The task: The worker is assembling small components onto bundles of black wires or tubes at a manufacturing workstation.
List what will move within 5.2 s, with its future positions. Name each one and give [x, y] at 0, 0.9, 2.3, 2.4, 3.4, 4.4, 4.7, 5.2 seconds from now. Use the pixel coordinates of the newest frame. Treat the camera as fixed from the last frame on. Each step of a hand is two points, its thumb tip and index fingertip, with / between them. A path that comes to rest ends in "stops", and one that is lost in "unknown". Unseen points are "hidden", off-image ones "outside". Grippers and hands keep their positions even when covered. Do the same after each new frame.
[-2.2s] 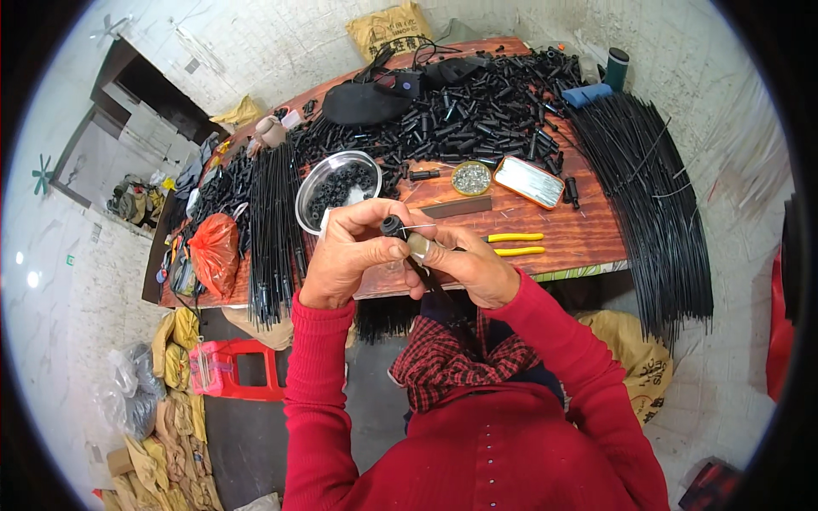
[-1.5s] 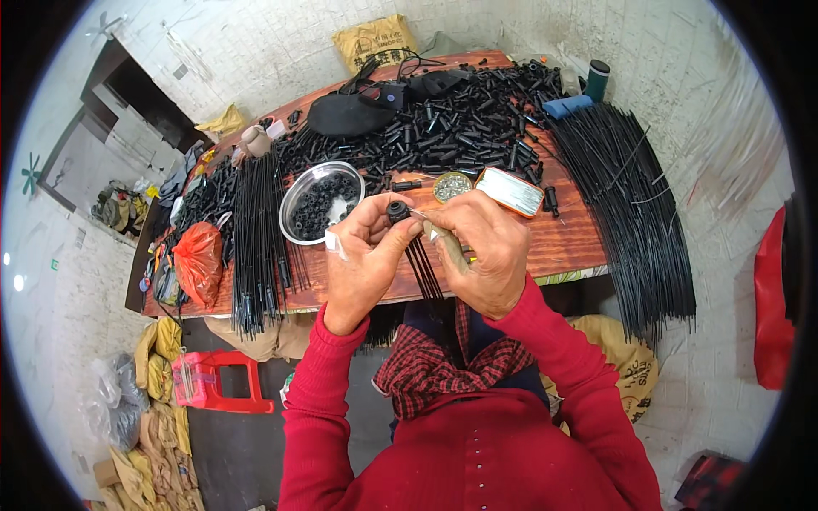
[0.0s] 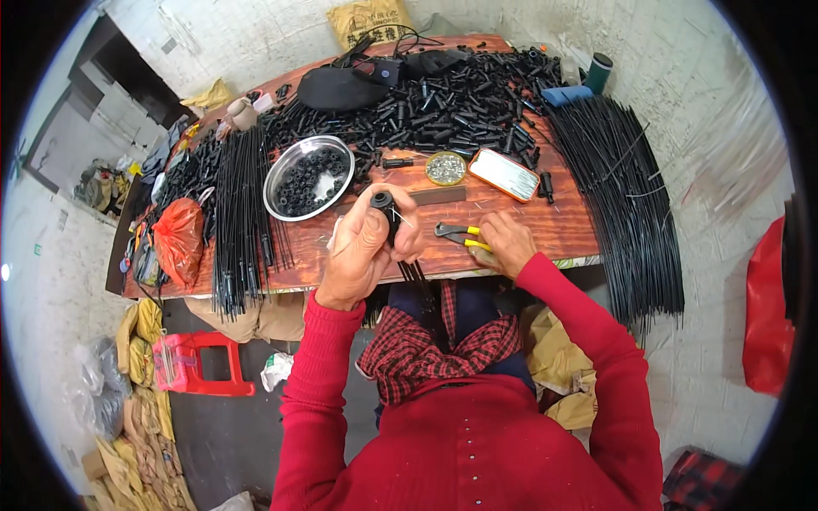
black umbrella rib assembly with plastic hub: [412, 271] [417, 278] [428, 284] [435, 286] [427, 275] stops
yellow-handled cutting pliers: [468, 236] [486, 215] [507, 257] [512, 258] [503, 233] [514, 235] [511, 237] [503, 241]
left hand: [372, 205]/[403, 209] [411, 218]/[430, 191] [431, 242]/[445, 201] [440, 241]/[451, 203] [428, 222]/[445, 192] [441, 220]/[459, 197] [434, 224]/[456, 199] [426, 223]/[445, 197]
right hand: [476, 248]/[483, 234] [496, 247]/[504, 227] [525, 247]/[516, 273] [531, 230]/[512, 305] [528, 266]/[520, 251] [546, 270]/[517, 254] [548, 262]/[500, 243] [536, 261]/[499, 251]

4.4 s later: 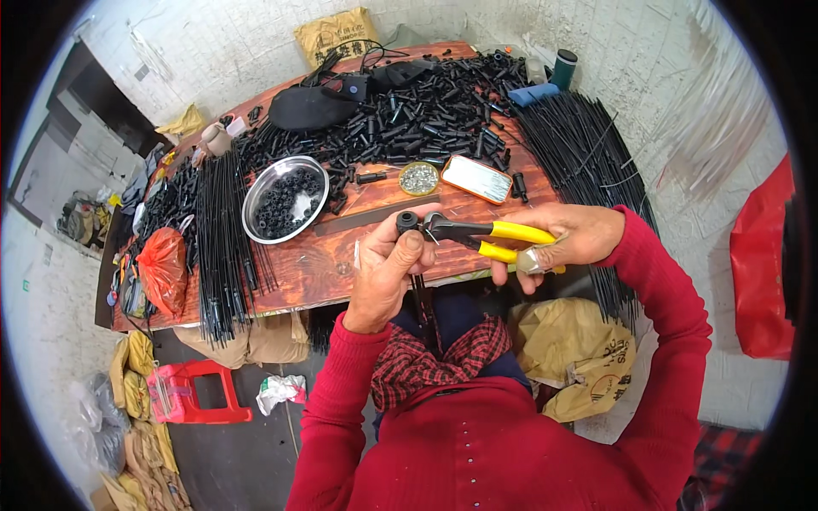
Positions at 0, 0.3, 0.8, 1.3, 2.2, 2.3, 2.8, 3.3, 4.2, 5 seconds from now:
black umbrella rib assembly with plastic hub: [419, 286] [416, 289] [413, 287] [404, 287] [375, 294] [391, 293] [366, 270] [362, 258] [363, 254] [382, 274]
yellow-handled cutting pliers: [488, 239] [485, 241] [477, 246] [460, 253] [381, 301] [373, 341] [426, 178] [405, 182] [405, 171] [413, 165]
left hand: [416, 231]/[431, 207] [408, 236]/[429, 209] [401, 236]/[418, 209] [381, 238]/[405, 208] [317, 252]/[352, 227] [312, 257]/[344, 232] [301, 225]/[329, 204] [306, 219]/[334, 196] [310, 217]/[338, 197] [343, 222]/[374, 207]
right hand: [522, 270]/[493, 257] [523, 262]/[476, 248] [511, 262]/[475, 256] [481, 273]/[450, 271] [400, 311]/[385, 354] [403, 341]/[381, 393] [425, 198]/[433, 189] [425, 184]/[425, 182] [416, 177]/[416, 172] [407, 187]/[399, 199]

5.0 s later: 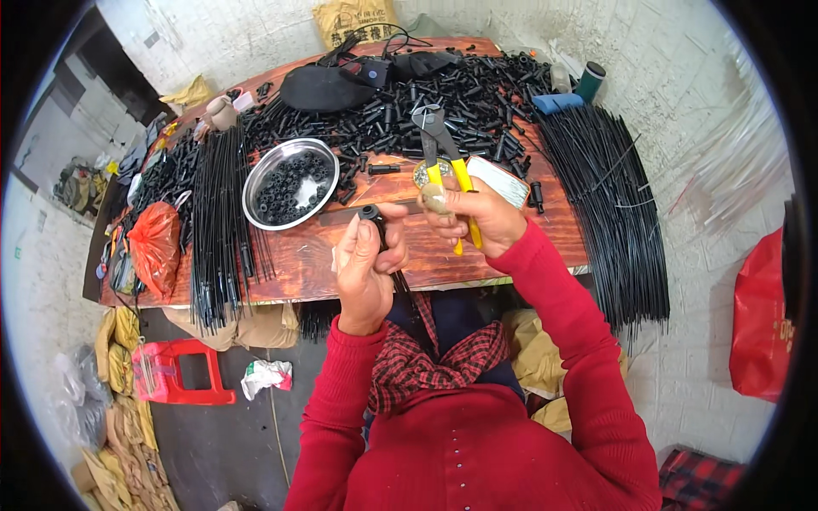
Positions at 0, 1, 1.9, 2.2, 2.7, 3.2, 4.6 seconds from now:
black umbrella rib assembly with plastic hub: [400, 281] [420, 302] [421, 297] [416, 297] [414, 298] [419, 304] [411, 299]
yellow-handled cutting pliers: [444, 166] [460, 190] [460, 193] [471, 194] [480, 245] [474, 240] [458, 220]
left hand: [363, 221]/[397, 207] [397, 231]/[411, 194] [405, 228]/[414, 192] [391, 229]/[408, 189] [393, 232]/[413, 198] [405, 230]/[416, 210] [399, 215]/[405, 197]
right hand: [435, 189]/[423, 201] [431, 208]/[423, 226] [426, 207]/[415, 206] [466, 207]/[448, 223] [484, 266]/[468, 260] [479, 261]/[481, 262] [474, 232]/[466, 213]

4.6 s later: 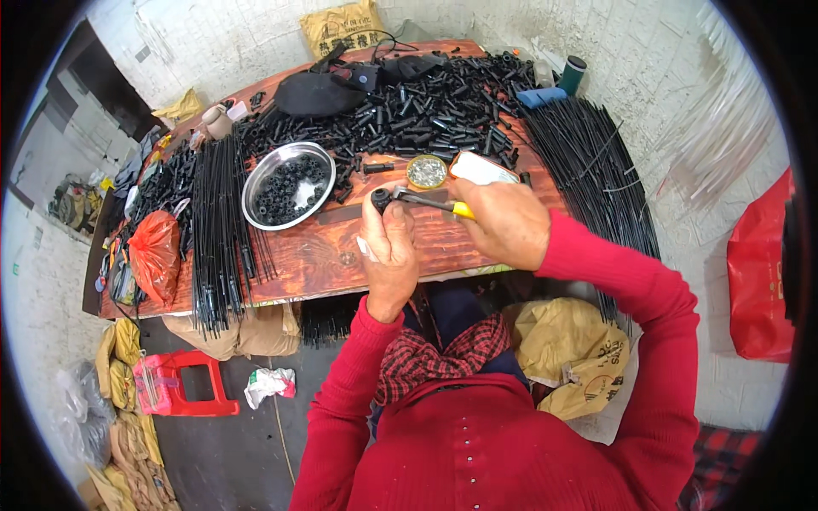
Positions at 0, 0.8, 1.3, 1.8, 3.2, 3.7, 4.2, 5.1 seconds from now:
black umbrella rib assembly with plastic hub: [413, 284] [408, 281] [403, 269] [406, 272] hidden hidden hidden hidden
yellow-handled cutting pliers: [452, 207] [454, 201] [470, 210] [472, 222] stops
left hand: [398, 204]/[402, 188] [373, 213]/[398, 199] [401, 246]/[401, 218] [422, 305]/[426, 297] [325, 307]/[318, 304] [417, 323]/[411, 312] [405, 330]/[400, 318] [405, 330]/[401, 318]
right hand: [468, 217]/[460, 200] [473, 216]/[463, 199] [466, 227]/[473, 231] [481, 232]/[473, 209] [483, 231]/[477, 211] [488, 231]/[482, 211] [550, 219]/[551, 204] [568, 207]/[574, 205]

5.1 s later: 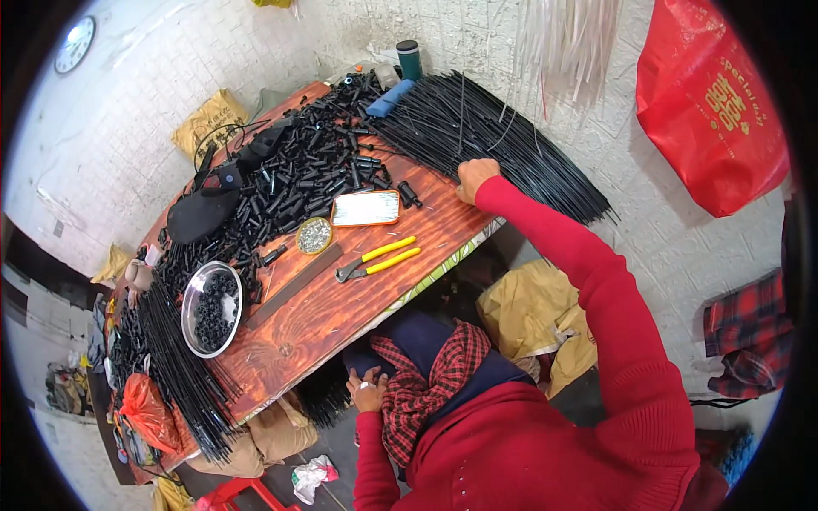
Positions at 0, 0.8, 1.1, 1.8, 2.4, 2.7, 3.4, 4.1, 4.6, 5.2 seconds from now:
bunch of loose black umbrella ribs: hidden [471, 190] [462, 196] [475, 146] [457, 132] [431, 121] [266, 185] [299, 287] [354, 369] [407, 362]
left hand: [385, 377]/[376, 368] [385, 375]/[377, 367] [384, 376]/[377, 367] [384, 376]/[376, 368] [383, 376]/[376, 369] [383, 375]/[375, 369] [382, 381]/[372, 372] [408, 420]/[414, 404] [370, 401]/[371, 372] [386, 353]/[396, 348]
right hand: [463, 186]/[468, 181] [452, 180]/[460, 190] [453, 204]/[469, 202] [445, 132]/[437, 149] [433, 113]/[417, 119] [417, 107]/[412, 112] [263, 176]/[253, 186] [343, 308]/[328, 305] [416, 392]/[400, 379] [413, 357]/[412, 365]

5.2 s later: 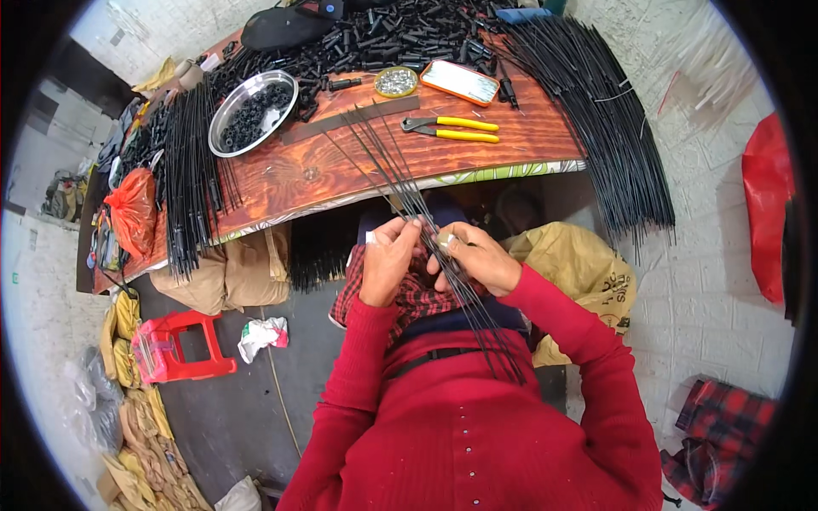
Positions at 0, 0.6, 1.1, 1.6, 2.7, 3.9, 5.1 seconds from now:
bunch of loose black umbrella ribs: [432, 240] [428, 235] [425, 232] [427, 226] [422, 232] stops
right hand: [443, 235]/[435, 246] [450, 224]/[450, 228] [438, 240]/[442, 242] [448, 227]/[449, 228] [443, 232]/[440, 246] [439, 230]/[432, 241] [473, 196]/[471, 205]

